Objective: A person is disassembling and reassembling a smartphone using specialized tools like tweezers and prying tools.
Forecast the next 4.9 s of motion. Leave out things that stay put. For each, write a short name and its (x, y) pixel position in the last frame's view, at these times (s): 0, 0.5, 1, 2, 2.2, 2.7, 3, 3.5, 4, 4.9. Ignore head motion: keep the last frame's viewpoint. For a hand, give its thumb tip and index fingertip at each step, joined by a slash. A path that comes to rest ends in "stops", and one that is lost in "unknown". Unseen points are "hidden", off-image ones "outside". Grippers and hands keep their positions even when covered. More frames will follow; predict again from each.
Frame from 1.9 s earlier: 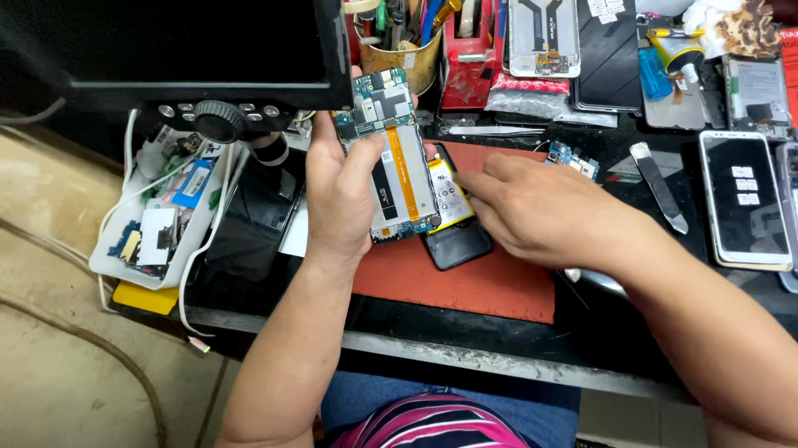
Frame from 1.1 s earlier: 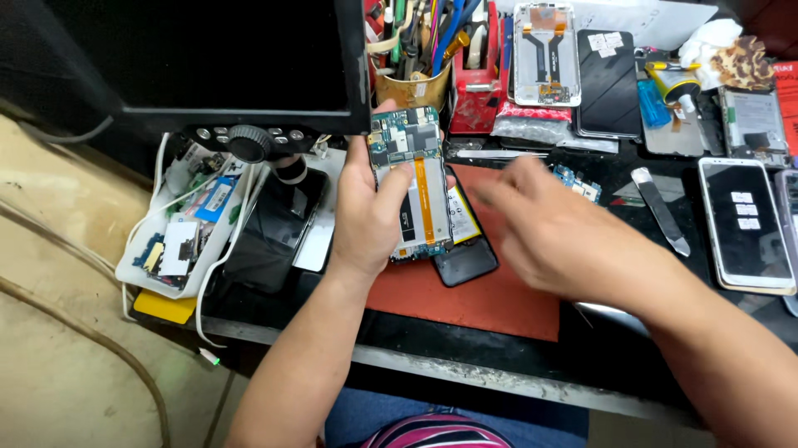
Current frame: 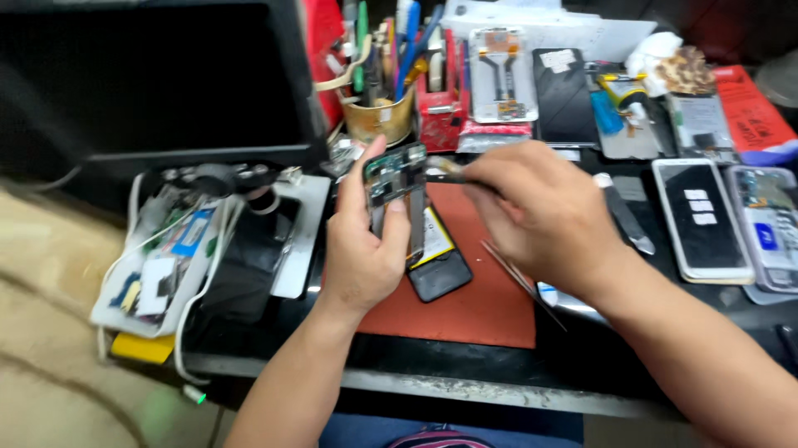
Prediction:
black phone screen assembly with orange flex cable: (397, 203) (408, 214) (400, 217) (391, 219) (384, 217) (374, 213) (381, 214) (382, 216) (411, 227) (393, 215)
green phone motherboard: (395, 173) (404, 179) (400, 180) (382, 172) (376, 170) (365, 167) (370, 168) (374, 169) (406, 186) (384, 170)
small precision screwdriver: (461, 177) (480, 176) (471, 184) (483, 174) (477, 177) (448, 262) (456, 254) (475, 236) (500, 211) (490, 185)
left hand: (393, 205)/(377, 144) (408, 209)/(397, 153) (399, 210)/(390, 149) (386, 199)/(374, 138) (384, 195)/(371, 140) (372, 195)/(358, 138) (378, 196)/(361, 138) (379, 193)/(365, 140) (411, 212)/(400, 154) (396, 196)/(381, 143)
right hand: (467, 178)/(466, 172) (467, 195)/(470, 174) (470, 199)/(469, 167) (485, 183)/(478, 161) (489, 190)/(478, 165) (455, 268)/(454, 259) (454, 278)/(467, 276) (447, 271)/(469, 254) (460, 197)/(447, 159) (487, 194)/(468, 171)

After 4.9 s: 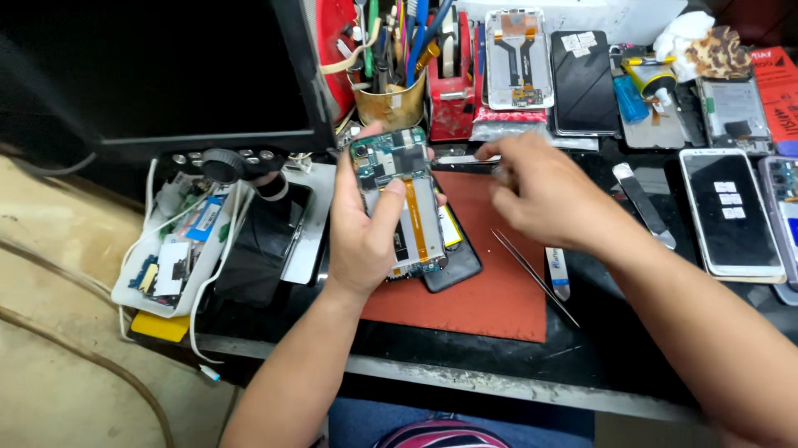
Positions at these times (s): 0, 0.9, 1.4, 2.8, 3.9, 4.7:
black phone screen assembly with orange flex cable: (399, 203) (401, 208) (436, 230) (445, 234) (431, 227) (433, 225)
green phone motherboard: (390, 157) (393, 161) (436, 190) (450, 198) (433, 183) (434, 184)
small precision screwdriver: (501, 174) (505, 211) stops
metal tweezers: (536, 277) (517, 234) (646, 123) (598, 164) (586, 73) (508, 141)
left hand: (402, 183)/(388, 129) (397, 186)/(386, 131) (439, 216)/(434, 156) (450, 222)/(447, 160) (440, 213)/(418, 152) (432, 212)/(404, 150)
right hand: (498, 183)/(479, 160) (532, 202)/(518, 203) (562, 132)/(545, 116) (516, 171)/(528, 166) (546, 126)/(535, 118) (475, 183)/(480, 170)

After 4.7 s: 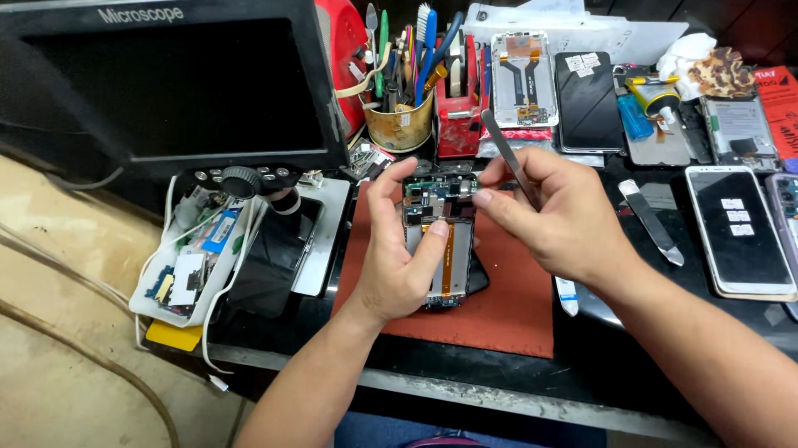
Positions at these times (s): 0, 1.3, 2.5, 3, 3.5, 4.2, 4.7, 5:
black phone screen assembly with orange flex cable: (439, 239) (438, 246) (403, 224) (392, 213) (398, 214) stops
green phone motherboard: (440, 199) (438, 202) (498, 147) (486, 274) (489, 282) stops
metal tweezers: (511, 159) (502, 164) (581, 101) (516, 326) (518, 330) (565, 197) (579, 202) (565, 213)
left hand: (438, 226)/(411, 167) (449, 227)/(430, 169) (410, 203)/(381, 144) (396, 195)/(366, 144) (404, 199)/(374, 145) (407, 200)/(378, 144) stops
right hand: (480, 199)/(484, 186) (473, 194)/(473, 191) (542, 144)/(547, 141) (544, 305)/(517, 279) (535, 304)/(521, 294) (553, 215)/(562, 168) (578, 217)/(579, 172) (582, 207)/(561, 182)

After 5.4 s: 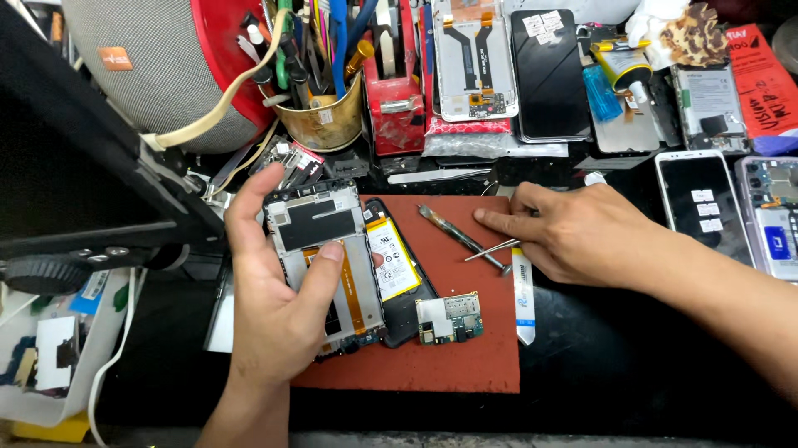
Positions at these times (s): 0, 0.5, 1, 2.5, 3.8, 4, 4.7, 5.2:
black phone screen assembly with orange flex cable: (324, 268) (326, 268) (324, 270) (305, 262) (338, 228) (322, 209) (321, 221) (482, 280)
green phone motherboard: (449, 319) (449, 319) (449, 319) (439, 333) (401, 308) stops
small precision screwdriver: (464, 239) (461, 237) (437, 256) stops
metal tweezers: (499, 248) (482, 257) (496, 198) (432, 314) (482, 281) (498, 276) (494, 274) hidden
left hand: (331, 245)/(279, 170) (330, 243)/(280, 167) (329, 242)/(276, 168) (286, 233)/(237, 181) (319, 237)/(278, 168) (315, 217)/(271, 190) (313, 211)/(297, 158) (444, 317)/(410, 244)
right hand: (525, 239)/(483, 208) (512, 247)/(467, 211) (525, 193)/(483, 184) (442, 338)/(448, 299) (529, 291)/(505, 269) (535, 295)/(521, 274) (516, 298)/(509, 270) (486, 301)/(478, 289)

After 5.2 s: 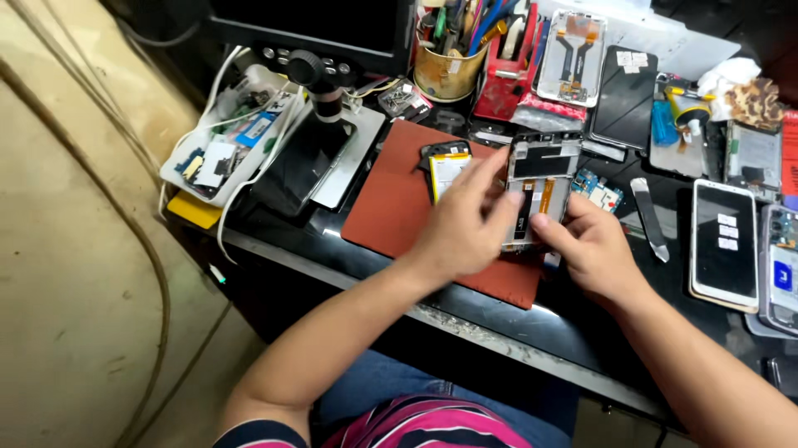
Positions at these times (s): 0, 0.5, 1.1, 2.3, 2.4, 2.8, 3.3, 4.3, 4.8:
black phone screen assembly with orange flex cable: (540, 190) (544, 198) (543, 200) (540, 201) (543, 201) (559, 191) (498, 142) (445, 165) (453, 167)
left hand: (509, 197)/(502, 142) (424, 196)/(453, 177) (398, 200)/(427, 172) (363, 141)/(288, 117) (360, 140)/(288, 117) (357, 139)/(288, 117) (364, 148)/(300, 117) (355, 156)/(301, 120) (342, 164)/(303, 123)
right hand: (534, 217)/(530, 212) (544, 224)/(543, 217) (545, 223)/(540, 210) (548, 225)/(545, 223) (550, 223)/(546, 217) (574, 205)/(564, 189) (539, 146)/(502, 130) (431, 200)/(470, 140) (444, 205)/(481, 147)

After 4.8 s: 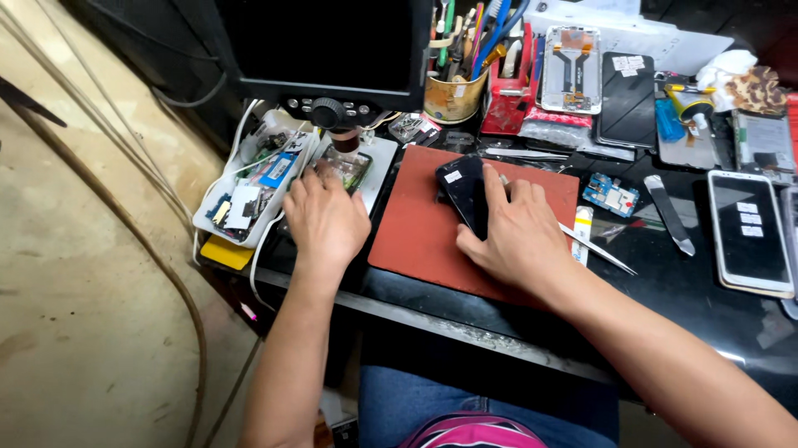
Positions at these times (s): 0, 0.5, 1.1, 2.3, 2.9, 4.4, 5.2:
black phone screen assembly with orange flex cable: (470, 195) (643, 188) outside hidden outside stops
white phone frame with black flex cables: (571, 71) (571, 71) (571, 71) (571, 71) (571, 71) (534, 168) (489, 146)
left hand: (358, 198)/(319, 164) (412, 206)/(386, 165) (435, 180)/(425, 148) (467, 180)/(464, 140) (478, 145)/(482, 135) (523, 181)/(535, 156) (472, 132)/(490, 120)
right hand: (463, 230)/(492, 169) (600, 227)/(653, 163) outside outside (623, 55)/(633, 41) (577, 192)/(573, 187) (554, 212)/(548, 199)

